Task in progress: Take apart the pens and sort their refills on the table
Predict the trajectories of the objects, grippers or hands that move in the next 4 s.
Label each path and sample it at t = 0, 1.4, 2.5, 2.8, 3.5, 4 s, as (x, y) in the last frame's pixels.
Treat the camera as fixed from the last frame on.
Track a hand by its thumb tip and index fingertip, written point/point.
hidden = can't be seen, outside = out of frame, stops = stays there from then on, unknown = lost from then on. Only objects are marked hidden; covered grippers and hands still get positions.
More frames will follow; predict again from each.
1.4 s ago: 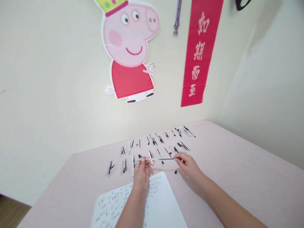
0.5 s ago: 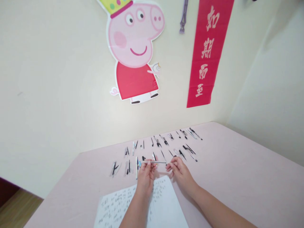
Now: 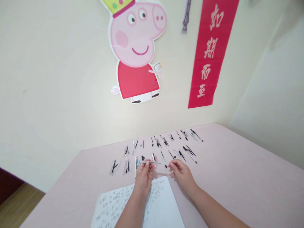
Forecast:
small black end cap: hidden hidden hidden (172, 170) (165, 162) (165, 162)
right hand: (171, 164)/(170, 167) (168, 170)/(167, 172) (181, 180)/(179, 180) (172, 169)/(171, 169) (164, 164)/(165, 163) (165, 164)/(165, 162)

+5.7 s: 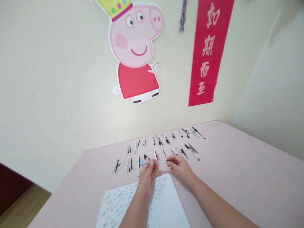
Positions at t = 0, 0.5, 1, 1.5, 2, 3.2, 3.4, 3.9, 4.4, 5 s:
right hand: (167, 163)/(167, 161) (167, 162)/(167, 161) (167, 162)/(167, 162) (168, 160)/(170, 166) (170, 158)/(170, 167) (168, 160)/(170, 167) stops

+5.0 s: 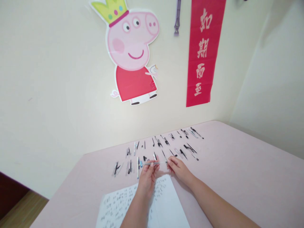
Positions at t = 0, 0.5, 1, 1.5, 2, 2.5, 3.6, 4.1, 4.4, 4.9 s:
clear pen barrel: (156, 163) (156, 163) (156, 164) (156, 163) (156, 164) (155, 162) (173, 167) (170, 177) (171, 181) (170, 183)
small black end cap: (167, 162) (167, 162) (168, 163) (167, 162) (167, 163) (166, 161) (185, 170) (179, 166) (177, 172) (176, 176)
right hand: (167, 160)/(169, 168) (167, 161)/(169, 168) (167, 159)/(170, 169) (167, 159)/(169, 169) (167, 158)/(170, 169) (165, 162)/(167, 165) (165, 164)/(166, 167) (162, 184)/(163, 184) (167, 193)/(165, 193) (167, 192)/(165, 194)

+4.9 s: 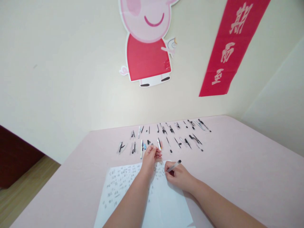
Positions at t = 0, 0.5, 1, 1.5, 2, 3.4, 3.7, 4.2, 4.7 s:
clear pen barrel: (173, 167) (173, 167) (173, 165) (173, 166) (174, 163) (168, 162) (165, 161) (159, 157) (159, 157)
small black end cap: (180, 161) (179, 160) (178, 159) (178, 159) (184, 157) (171, 174) (168, 172) (158, 167) (157, 167)
left hand: (157, 146)/(157, 150) (157, 147)/(158, 150) (158, 147)/(157, 150) (158, 147)/(157, 151) (158, 147)/(158, 150) (168, 153)/(165, 152) (164, 151)/(161, 151) (162, 147)/(158, 148) (163, 148)/(160, 148)
right hand: (169, 174)/(167, 175) (169, 175)/(167, 176) (170, 174)/(168, 176) (170, 174)/(168, 175) (167, 170)/(166, 170) (168, 162)/(161, 149) (167, 155)/(159, 146) (205, 136)/(202, 132) (205, 140)/(205, 140)

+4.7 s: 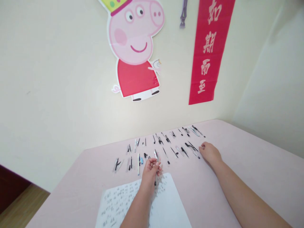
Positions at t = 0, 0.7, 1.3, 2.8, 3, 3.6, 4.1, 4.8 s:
clear pen barrel: (156, 172) (158, 170) (162, 167) (163, 169) (163, 169) (158, 170) (159, 170) (183, 147)
small black end cap: (155, 183) (155, 184) hidden hidden hidden (158, 182) (165, 180) hidden
clear pen cap: hidden (186, 146) (172, 153) (168, 159) (169, 159) hidden hidden hidden
left hand: (159, 162)/(156, 161) (161, 162)/(159, 161) (166, 167)/(164, 164) (166, 168)/(165, 165) (167, 168)/(165, 165) (161, 163)/(160, 160) (158, 162)/(156, 160) (167, 168)/(168, 165)
right hand: (200, 147)/(201, 147) (185, 144)/(184, 142) (172, 152)/(172, 151) (168, 158)/(168, 157) (168, 159)/(168, 157) (164, 165)/(165, 163) (162, 174)/(161, 173) (187, 152)/(185, 152)

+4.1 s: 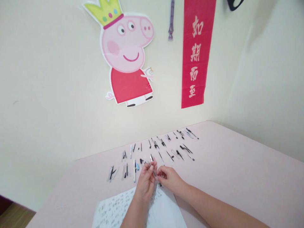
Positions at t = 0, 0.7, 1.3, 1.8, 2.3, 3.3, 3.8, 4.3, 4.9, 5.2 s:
clear pen barrel: (155, 175) (177, 150) (206, 148) (207, 149) (204, 147) stops
small black end cap: (161, 185) hidden hidden hidden hidden hidden hidden (213, 156) hidden hidden
white and pale blue pen: (190, 134) (190, 134) (190, 134) (190, 134) (190, 134) hidden hidden hidden (199, 156) (198, 154)
left hand: (154, 167)/(152, 165) (163, 173)/(164, 170) (165, 176)/(166, 175) stops
right hand: (158, 179)/(157, 178) (182, 155)/(180, 155) (209, 151)/(209, 152) (213, 152)/(211, 151) (205, 144)/(204, 144) (186, 134)/(187, 134) (184, 137)/(186, 136) unknown

